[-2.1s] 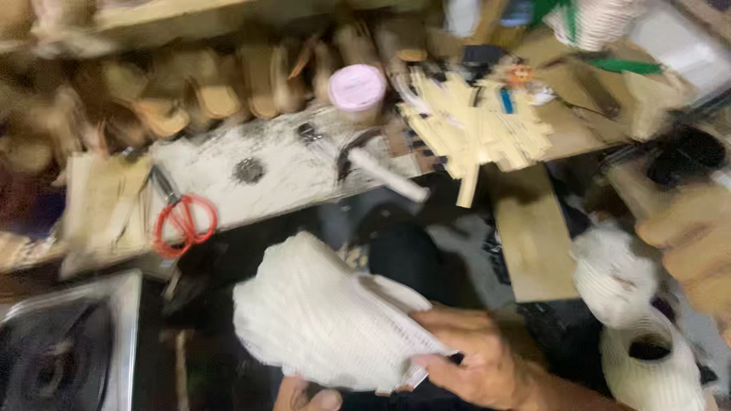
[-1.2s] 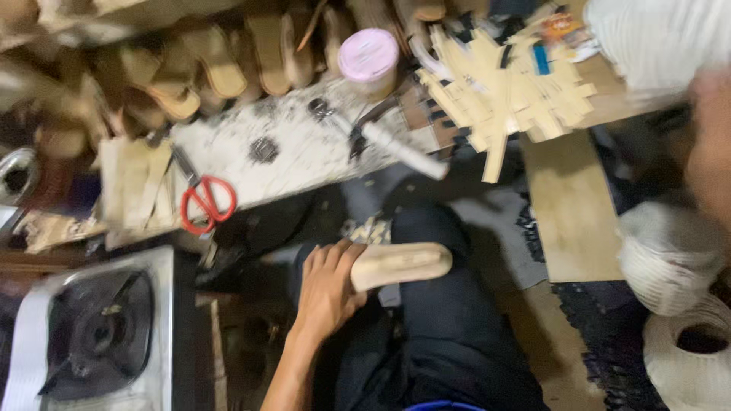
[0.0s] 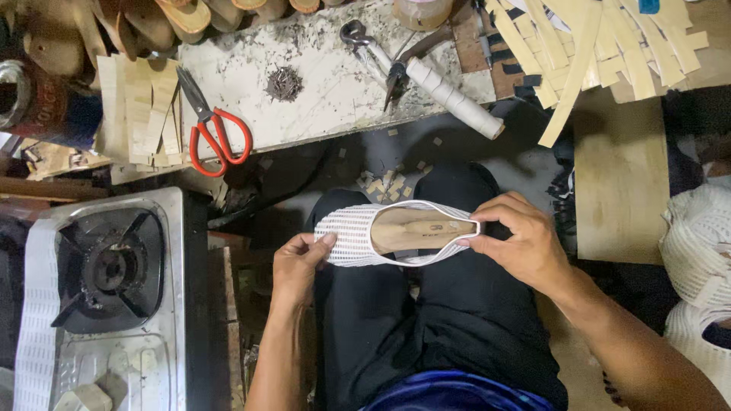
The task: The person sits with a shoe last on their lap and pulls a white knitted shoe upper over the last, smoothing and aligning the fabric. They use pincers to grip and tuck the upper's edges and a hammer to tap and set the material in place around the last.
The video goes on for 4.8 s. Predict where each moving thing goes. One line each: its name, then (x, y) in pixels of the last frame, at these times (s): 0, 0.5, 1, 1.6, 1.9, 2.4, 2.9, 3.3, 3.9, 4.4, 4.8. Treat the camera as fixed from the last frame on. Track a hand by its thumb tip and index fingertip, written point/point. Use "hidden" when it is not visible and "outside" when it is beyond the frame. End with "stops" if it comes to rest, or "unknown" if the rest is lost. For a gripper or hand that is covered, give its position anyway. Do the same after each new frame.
white knitted shoe upper: (383, 235) (395, 232) (387, 262) (438, 331) (456, 323) (442, 368) (441, 388) (440, 386) (440, 387) (438, 384) (436, 378)
wooden shoe last: (409, 231) (415, 228) (398, 260) (422, 292) (439, 278) (440, 343) (444, 368) (441, 364) (440, 363) (438, 361) (431, 345)
left hand: (329, 237)/(326, 243) (328, 239)/(322, 247) (298, 271)/(304, 271) (348, 273)/(354, 265) (391, 289)/(386, 267) (464, 402)/(464, 372) outside/(461, 388) outside/(470, 406) outside/(469, 404) outside/(466, 410) (456, 387)/(455, 380)
right hand: (465, 240)/(475, 217) (481, 237)/(484, 212) (485, 289)/(484, 244) (481, 391)/(486, 349) (469, 373)/(475, 291) outside/(459, 372) outside outside/(476, 404) outside outside outside/(473, 376)

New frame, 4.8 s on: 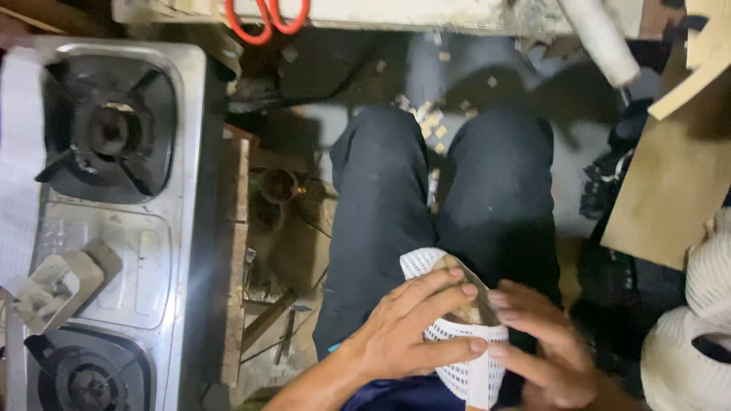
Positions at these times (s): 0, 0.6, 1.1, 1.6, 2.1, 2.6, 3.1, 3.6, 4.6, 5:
white knitted shoe upper: (457, 331) (452, 297) (453, 280) (454, 278) (459, 285) (456, 273) (424, 248) (482, 274) (468, 313) (469, 313)
wooden shoe last: (459, 299) (454, 278) (460, 268) (463, 265) (465, 267) (464, 260) (477, 260) (492, 260) (466, 279) (469, 280)
left hand: (473, 343)/(484, 340) (457, 325)/(469, 310) (468, 298)/(476, 275) (466, 294)/(483, 289) (459, 297)/(478, 293) (471, 288)/(482, 274) (467, 268)/(494, 248) (489, 304)/(507, 285) (459, 337)/(485, 303) (464, 335)/(489, 306)
right hand: (487, 388)/(499, 338) outside outside outside outside outside outside (507, 89)/(505, 78) (497, 295)/(507, 285) (497, 293)/(507, 284)

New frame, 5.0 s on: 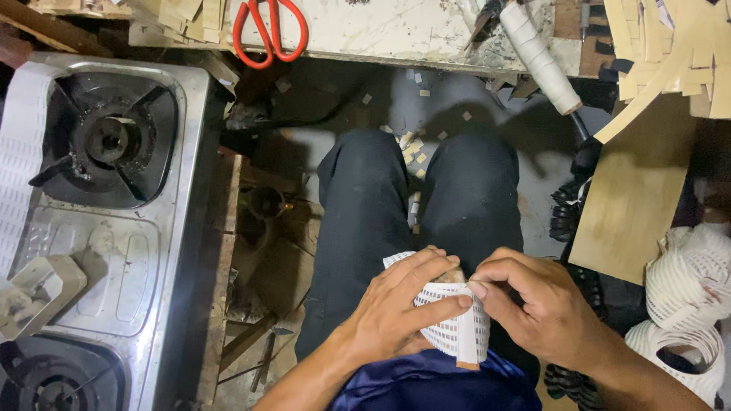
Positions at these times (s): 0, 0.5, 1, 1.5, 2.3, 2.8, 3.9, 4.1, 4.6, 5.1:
white knitted shoe upper: (448, 311) (446, 310) (444, 309) (447, 316) (446, 312) (446, 313) (446, 316) (443, 307) (439, 298) (443, 304)
wooden shoe last: (448, 280) (447, 280) (445, 279) (451, 289) (450, 286) (451, 286) (449, 286) (442, 274) (435, 260) (440, 265)
hammer with white-wrapped handle: (531, 46) (531, 46) (531, 46) (531, 46) (531, 46) (531, 46) (531, 46) (531, 46) (587, 311) (627, 362)
left hand: (445, 336)/(466, 300) (437, 330)/(466, 299) (436, 334)/(461, 302) (438, 338)/(475, 316) (436, 335)/(474, 310) (435, 335)/(474, 310) (434, 337)/(460, 308) (441, 331)/(455, 295) (440, 328)/(446, 276) (444, 333)/(454, 283)
right hand: (472, 289)/(481, 281) (471, 301)/(471, 282) (481, 295)/(487, 285) (481, 306)/(487, 296) (484, 305)/(489, 292) (484, 303)/(488, 291) (504, 94)/(526, 57) (513, 73)/(529, 22) (575, 325)/(573, 296) (567, 362)/(564, 333)

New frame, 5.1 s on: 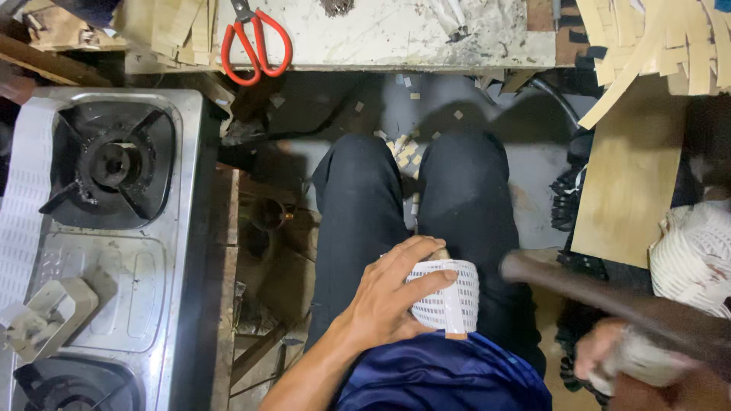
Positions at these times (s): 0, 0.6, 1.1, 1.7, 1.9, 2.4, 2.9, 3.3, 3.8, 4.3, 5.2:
white knitted shoe upper: (443, 297) (445, 300) (449, 300) (452, 308) (453, 308) (448, 309) (449, 308) (448, 308) (450, 307) (446, 300) (395, 225)
wooden shoe last: (437, 258) (440, 259) (445, 261) (453, 277) (454, 276) (449, 277) (448, 271) (447, 270) (449, 269) (443, 264) (414, 209)
hammer with white-wrapped handle: (634, 342) (561, 313) (629, 353) (497, 244) (492, 235) (498, 233) (621, 369) (637, 381) (589, 349) (576, 214) (543, 49)
left hand: (448, 326)/(451, 275) (442, 331)/(454, 278) (440, 332)/(459, 281) (445, 334)/(471, 298) (448, 333)/(474, 297) (435, 335)/(467, 297) (438, 333)/(463, 293) (438, 336)/(463, 291) (437, 333)/(462, 288) (441, 331)/(457, 282) (458, 258)/(491, 232)
right hand: (576, 348)/(571, 319) (563, 348)/(571, 303) (568, 353)/(580, 306) (480, 293)/(487, 235) (481, 289)/(495, 228) (487, 294)/(507, 228) (551, 375)/(557, 344) (556, 369)/(562, 335) (560, 362)/(561, 327) (570, 257)/(576, 214) (488, 266)/(494, 222)

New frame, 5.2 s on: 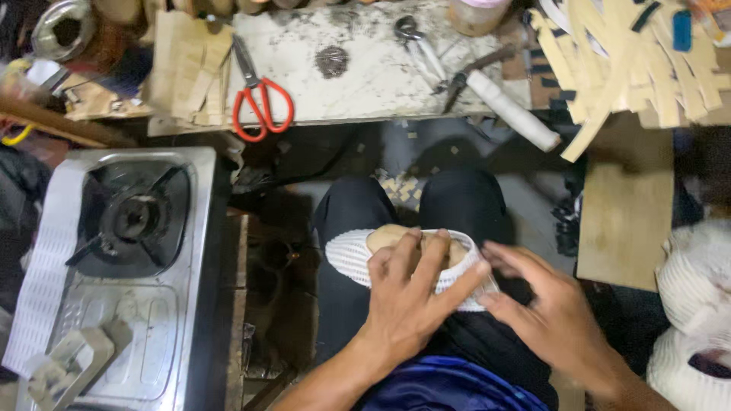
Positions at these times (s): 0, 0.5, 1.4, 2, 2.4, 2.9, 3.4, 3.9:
white knitted shoe upper: (394, 263) (402, 270) (403, 281) (400, 280) (402, 281) (399, 283) (450, 263) (461, 265)
wooden shoe last: (411, 247) (420, 275) (422, 285) (422, 284) (419, 292) (409, 296) (470, 255) (486, 247)
left hand: (458, 292)/(485, 266) (342, 285)/(324, 256) (343, 267)/(335, 262) (342, 253)/(335, 259) (315, 260)/(311, 267) (305, 277)/(308, 283) (356, 263)/(359, 273) (390, 280)/(396, 289)
right hand: (489, 298)/(492, 254) (482, 308)/(473, 272) (496, 320)/(477, 283) (493, 318)/(473, 284) (487, 320)/(477, 284) (495, 317)/(484, 283) (557, 244)/(538, 217) (440, 308)/(445, 284)

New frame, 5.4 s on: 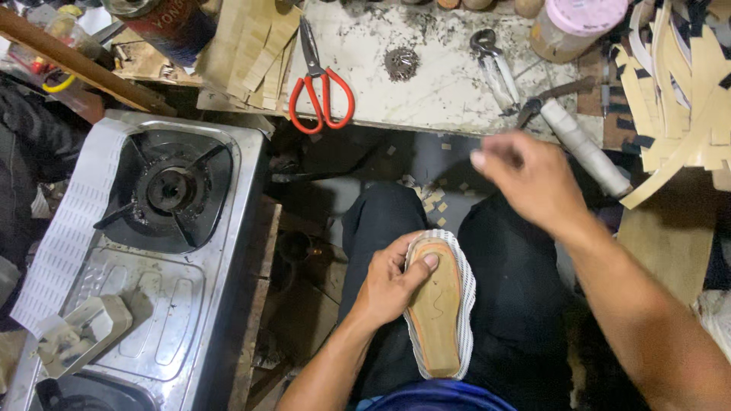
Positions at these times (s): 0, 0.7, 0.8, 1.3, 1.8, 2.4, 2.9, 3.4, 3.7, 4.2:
white knitted shoe upper: (457, 299) (460, 297) (465, 300) (488, 337) (488, 339) (484, 333) (479, 327) (477, 319) (473, 315) (453, 260)
wooden shoe last: (437, 306) (440, 304) (442, 305) (465, 332) (470, 338) (460, 328) (453, 325) (452, 318) (447, 316) (444, 268)
metal pincers with white handles: (495, 66) (613, 44) (619, 139) (519, 313) (535, 307) (516, 304) (518, 303) (649, 372) (489, 331) (523, 388)
left hand: (434, 258)/(439, 239) (440, 259)/(440, 235) (445, 259)/(445, 236) (478, 293)/(483, 262) (489, 309)/(497, 265) (466, 276)/(483, 259) (461, 267)/(468, 255) (447, 287)/(462, 248) (437, 284)/(448, 245) (397, 222)/(393, 181)
right hand: (482, 160)/(492, 147) (584, 79)/(618, 28) (571, 174)/(605, 142) (534, 331)/(517, 329) (521, 315)/(534, 338) (510, 316)/(515, 329) (506, 313)/(505, 331) (606, 362)/(573, 334) (489, 348)/(493, 345) (531, 324)/(502, 314)

